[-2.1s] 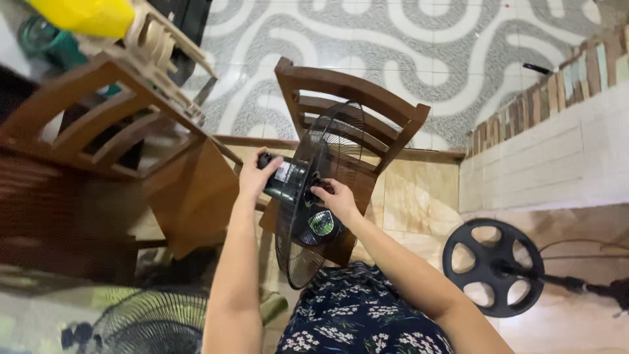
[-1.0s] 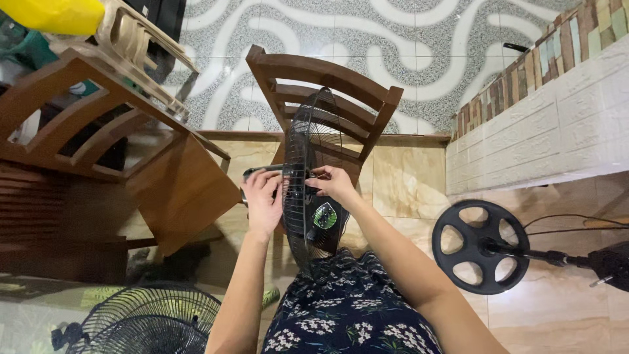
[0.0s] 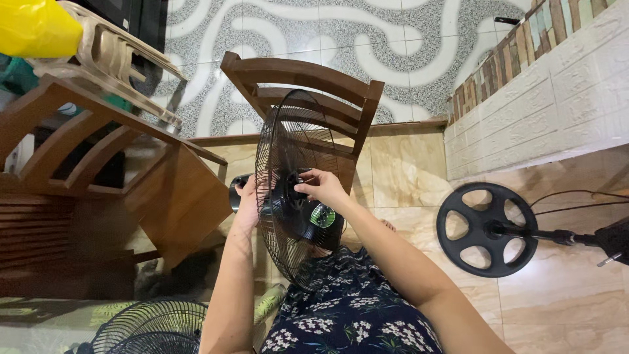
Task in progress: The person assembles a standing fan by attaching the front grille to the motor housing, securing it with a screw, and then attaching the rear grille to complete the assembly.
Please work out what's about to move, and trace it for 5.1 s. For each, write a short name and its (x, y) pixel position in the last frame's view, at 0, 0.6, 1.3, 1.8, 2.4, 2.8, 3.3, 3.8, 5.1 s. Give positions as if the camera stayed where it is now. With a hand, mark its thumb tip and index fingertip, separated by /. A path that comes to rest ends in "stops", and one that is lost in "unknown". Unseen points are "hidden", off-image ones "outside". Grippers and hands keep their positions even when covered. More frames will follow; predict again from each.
black wire rear fan grille: (293, 189) (300, 181) stops
black plastic lock nut: (300, 185) (307, 181) (329, 177) hidden hidden hidden hidden hidden hidden
left hand: (267, 183)/(269, 175) (279, 174)/(281, 169) (283, 172)/(288, 174) (280, 174)/(284, 178) (279, 172)/(284, 177) stops
right hand: (298, 188)/(300, 178) (306, 194)/(304, 172) (336, 180)/(331, 169) (337, 166)/(334, 165) (311, 193)/(314, 194) (308, 192)/(311, 181) (306, 185)/(307, 181) (313, 184)/(314, 183) (341, 177)/(340, 168)

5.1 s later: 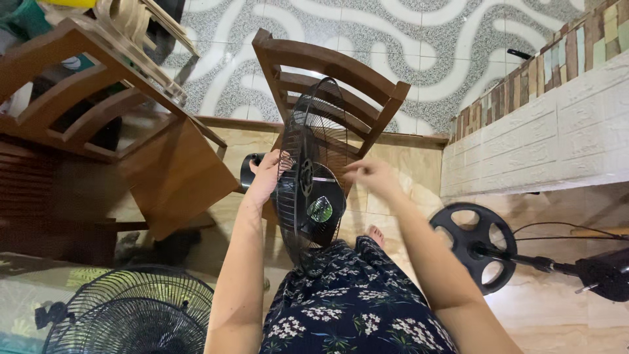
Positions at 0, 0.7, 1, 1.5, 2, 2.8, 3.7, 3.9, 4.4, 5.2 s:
black wire rear fan grille: (309, 175) (307, 176) (307, 175) (305, 175) (306, 176) (305, 175) (305, 177) (306, 176) (307, 182) (314, 204)
black plastic lock nut: hidden (325, 184) (326, 200) (382, 176) (351, 172) (314, 179) (316, 178) (327, 179) (348, 170) (341, 188)
left hand: (288, 159)/(292, 162) (286, 159)/(290, 161) (286, 158)/(290, 162) (282, 157)/(287, 158) (285, 158)/(289, 160) (288, 159)/(291, 162) (290, 162)/(293, 164) (290, 160)/(294, 161) (286, 172)/(288, 172) (286, 186)/(286, 184)
right hand: (347, 176)/(347, 167) (311, 184)/(310, 182) (317, 182)/(317, 183) (384, 154)/(385, 161) (354, 156)/(345, 164) (308, 193)/(310, 168) (307, 193)/(314, 170) (319, 196)/(321, 174) (342, 184)/(346, 164) (341, 208)/(337, 183)

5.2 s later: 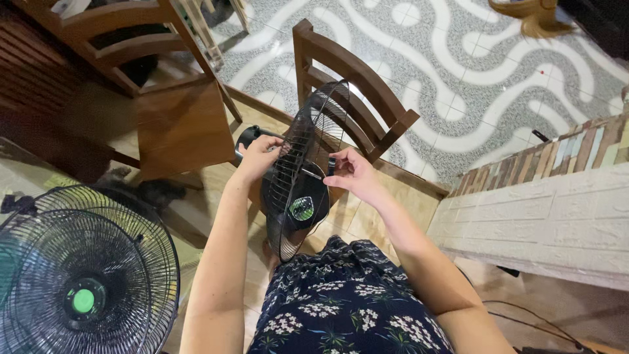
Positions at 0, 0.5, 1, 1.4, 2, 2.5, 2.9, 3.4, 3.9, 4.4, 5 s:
black wire rear fan grille: (303, 169) (313, 159) stops
black plastic lock nut: (333, 165) (348, 145) (170, 280) outside outside outside stops
black plastic lock nut: (24, 205) (24, 205) (24, 205) (24, 205) (24, 205) (24, 205) (53, 177) (60, 171) (49, 228) (86, 241) (177, 249)
left hand: (283, 148)/(284, 147) (251, 149)/(251, 144) (183, 215)/(183, 205) outside/(77, 327) outside outside (22, 315)/outside (21, 316)/outside (14, 333)/outside (52, 328)/(38, 319) (181, 269)/(183, 254)
right hand: (327, 183)/(331, 160) (336, 164)/(362, 129) (197, 281)/(176, 244) outside outside (23, 291)/(8, 285) (58, 179)/(44, 168) (65, 167)/(54, 165) (55, 232)/(58, 232) (83, 252)/(76, 244) (173, 282)/(148, 245)

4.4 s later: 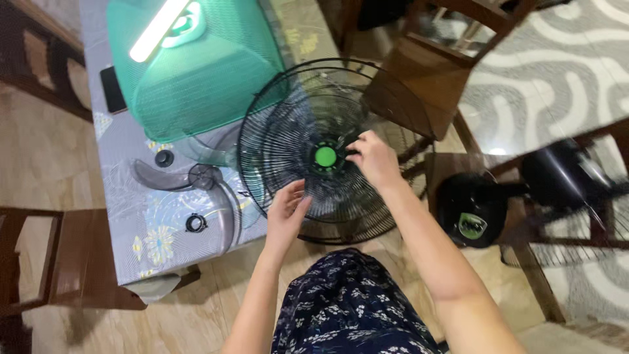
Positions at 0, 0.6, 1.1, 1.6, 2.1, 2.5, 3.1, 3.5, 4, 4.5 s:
black wire rear fan grille: (565, 246) (565, 246) (565, 246) (565, 246) (526, 203) (527, 214) (513, 222) stops
black plastic lock nut: (353, 152) (509, 260) (593, 286) (531, 228) (530, 227) (524, 225) (528, 227) (527, 227) stops
left hand: (309, 199)/(303, 182) (488, 272)/(493, 260) (523, 204)/(524, 200) (533, 167)/(531, 167) (507, 178)/(505, 185) (507, 184)/(511, 187) (496, 193)/(498, 195) (496, 192)/(498, 195) stops
right hand: (350, 160)/(351, 150) (500, 285)/(533, 247) (573, 285)/(592, 271) (516, 229)/(540, 224) (515, 226)/(538, 220) (510, 227)/(533, 217) (514, 236)/(537, 226) (521, 227)/(522, 226) (525, 224)/(509, 236) (531, 223)/(519, 232)

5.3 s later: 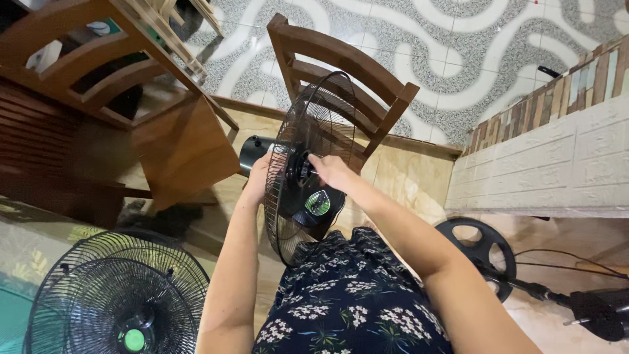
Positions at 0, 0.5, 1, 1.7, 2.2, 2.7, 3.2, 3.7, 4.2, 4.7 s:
left hand: (284, 161)/(289, 156) (284, 160)/(291, 159) (292, 160)/(296, 162) (290, 159)/(295, 156) (291, 158)/(295, 156) (291, 163)/(296, 164) (292, 163)/(296, 162) (290, 159)/(294, 159) (281, 152)/(287, 147) (328, 195)/(328, 196)
right hand: (309, 156)/(320, 179) (310, 185)/(316, 159) (317, 163)/(313, 181) (319, 160)/(314, 178) (310, 165)/(322, 168) (317, 161)/(316, 184) (308, 173)/(321, 166) (308, 165)/(321, 173) (303, 158)/(316, 165) (301, 169)/(315, 167)

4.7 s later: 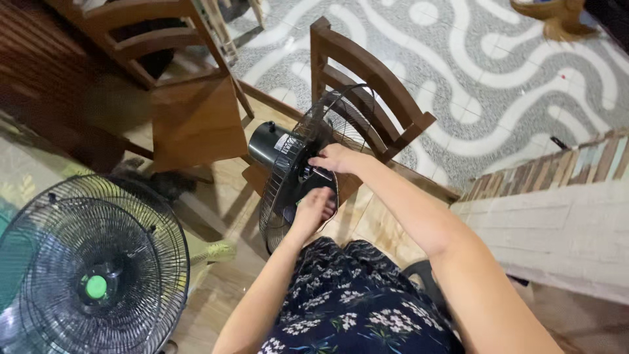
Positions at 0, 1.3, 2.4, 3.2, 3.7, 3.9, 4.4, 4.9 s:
black wire rear fan grille: (311, 164) (311, 164) (311, 164) (291, 169) (302, 167) (303, 169) (311, 125) (311, 125)
black plastic lock nut: (310, 165) (305, 164) (299, 169) (297, 169) (299, 167) (300, 168) hidden hidden
left hand: (332, 194)/(332, 194) (300, 179)/(303, 179) (293, 173)/(297, 177) (298, 175)/(302, 178) (297, 174)/(302, 177) (297, 178)/(300, 178) (277, 265)/(290, 237) (107, 349)/(111, 333)
right hand: (311, 162)/(324, 163) (311, 154)/(310, 171) (297, 160)/(316, 168) (283, 129)/(295, 100) (278, 135)/(271, 124) (273, 137)/(266, 122) (209, 251)/(187, 235) (122, 337)/(98, 315)

